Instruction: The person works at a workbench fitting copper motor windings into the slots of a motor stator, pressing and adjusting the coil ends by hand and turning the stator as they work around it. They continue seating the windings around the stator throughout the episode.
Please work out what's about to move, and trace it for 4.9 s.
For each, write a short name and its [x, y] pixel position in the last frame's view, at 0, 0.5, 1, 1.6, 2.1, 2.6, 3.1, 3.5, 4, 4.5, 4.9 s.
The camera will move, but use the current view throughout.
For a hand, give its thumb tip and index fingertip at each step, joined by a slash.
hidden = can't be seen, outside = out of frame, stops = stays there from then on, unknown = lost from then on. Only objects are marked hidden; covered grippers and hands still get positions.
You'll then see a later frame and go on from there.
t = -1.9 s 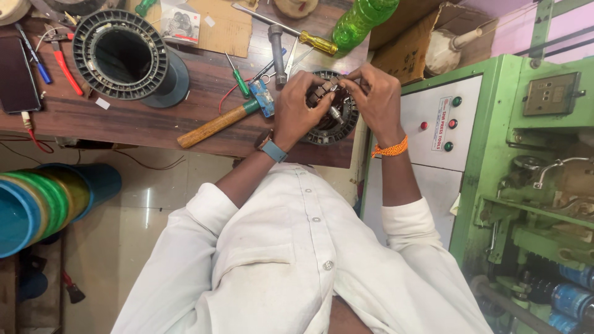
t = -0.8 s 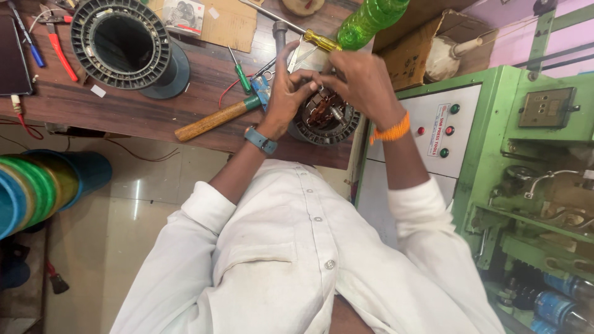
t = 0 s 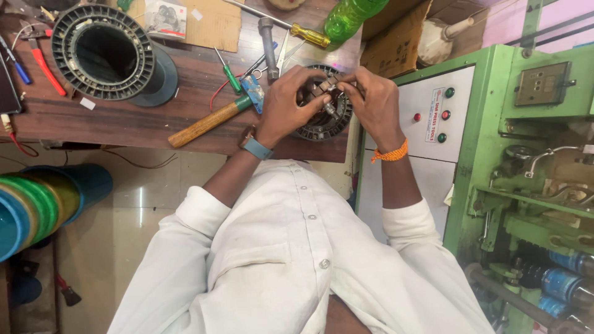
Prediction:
left hand: [326, 97]/[322, 76] [323, 88]/[315, 76] [310, 73]/[323, 72] [306, 87]/[307, 80] [306, 82]/[312, 74] [312, 90]/[314, 79] [323, 98]/[312, 81] [321, 100]/[309, 84] [329, 87]/[316, 74] [327, 83]/[312, 79] [324, 82]/[311, 68]
right hand: [340, 84]/[347, 79] [319, 71]/[335, 62] [309, 68]/[325, 56] [325, 98]/[329, 88] [321, 98]/[328, 98] [324, 95]/[329, 97] [331, 96]/[336, 94] [333, 94]/[337, 94] [354, 79]/[355, 79] [329, 57]/[335, 51] [313, 60]/[322, 51]

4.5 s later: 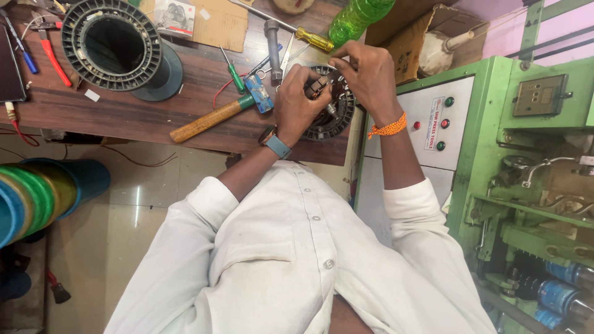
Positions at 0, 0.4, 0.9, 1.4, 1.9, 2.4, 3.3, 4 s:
left hand: [329, 86]/[315, 81] [327, 85]/[314, 71] [312, 90]/[301, 55] [315, 92]/[316, 80] [331, 90]/[324, 78] [323, 74]/[326, 74] [307, 89]/[311, 82] [329, 88]/[323, 74]
right hand: [332, 60]/[339, 55] [317, 63]/[325, 55] [321, 95]/[329, 91] [343, 95]/[348, 97] [346, 73]/[356, 72] [322, 71]/[331, 60] [335, 95]/[341, 94] [336, 67]/[347, 64]

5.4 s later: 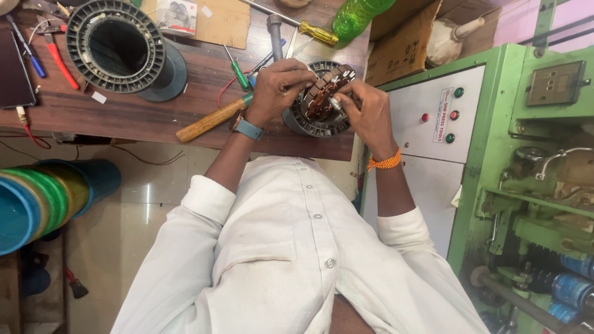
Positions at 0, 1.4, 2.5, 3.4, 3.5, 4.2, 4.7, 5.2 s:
left hand: [310, 82]/[314, 76] [321, 73]/[330, 66] [319, 87]/[317, 77] [334, 85]/[326, 73] [335, 84]/[327, 72] [318, 79]/[321, 70] [314, 87]/[316, 79] [337, 85]/[329, 70]
right hand: [336, 93]/[344, 92] [320, 67]/[329, 56] [360, 84]/[363, 83] [328, 51]/[338, 44] [326, 52]/[335, 45] [327, 83]/[336, 77] [338, 91]/[345, 92] [350, 66]/[360, 67]

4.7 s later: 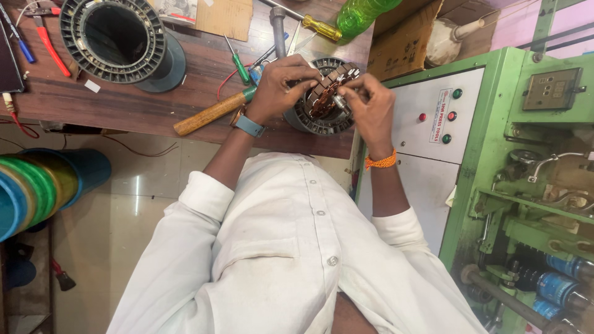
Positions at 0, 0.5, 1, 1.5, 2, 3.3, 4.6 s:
left hand: [316, 83]/[318, 75] [339, 83]/[332, 67] [335, 82]/[328, 72] [325, 73]/[331, 66] [313, 84]/[317, 75] [326, 67]/[330, 66] [311, 86]/[318, 78]
right hand: [340, 89]/[347, 90] [353, 64]/[363, 65] [333, 57]/[344, 51] [324, 62]/[333, 53] [329, 95]/[336, 92] [326, 66]/[333, 55] [347, 86]/[355, 89]

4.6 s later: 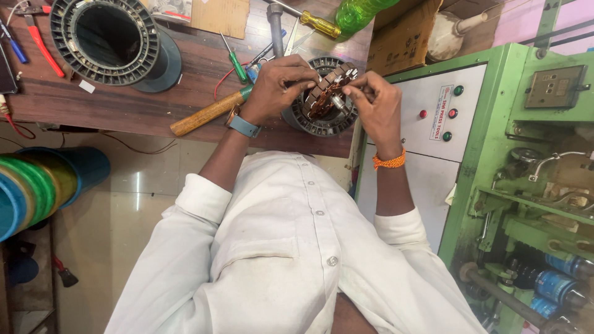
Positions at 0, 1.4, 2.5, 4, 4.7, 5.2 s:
left hand: [310, 85]/[316, 76] [318, 66]/[322, 60] [329, 83]/[321, 70] [304, 79]/[308, 70] stops
right hand: [346, 85]/[354, 88] [313, 59]/[327, 48] [341, 63]/[353, 59] [334, 93]/[340, 92] [330, 98]/[334, 100] [340, 86]/[342, 87]

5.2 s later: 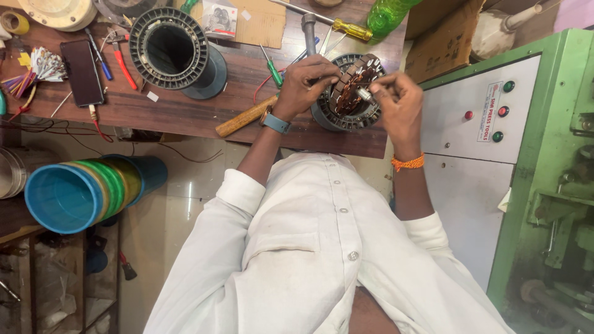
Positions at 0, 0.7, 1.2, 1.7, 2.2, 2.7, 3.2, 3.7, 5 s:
left hand: [336, 80]/[339, 72] [355, 77]/[345, 70] [349, 69]/[354, 63] [342, 76]/[344, 68] [339, 82]/[342, 74] [359, 77]/[349, 65] [349, 66]/[356, 66] [339, 82]/[342, 73] [356, 69]/[355, 64]
right hand: [374, 85]/[376, 86] [364, 54]/[374, 52] [346, 61]/[354, 51] [348, 78]/[357, 72] [378, 82]/[383, 80] [365, 59]/[378, 55] [348, 61]/[359, 48] [352, 94]/[360, 87] [351, 60]/[365, 50]

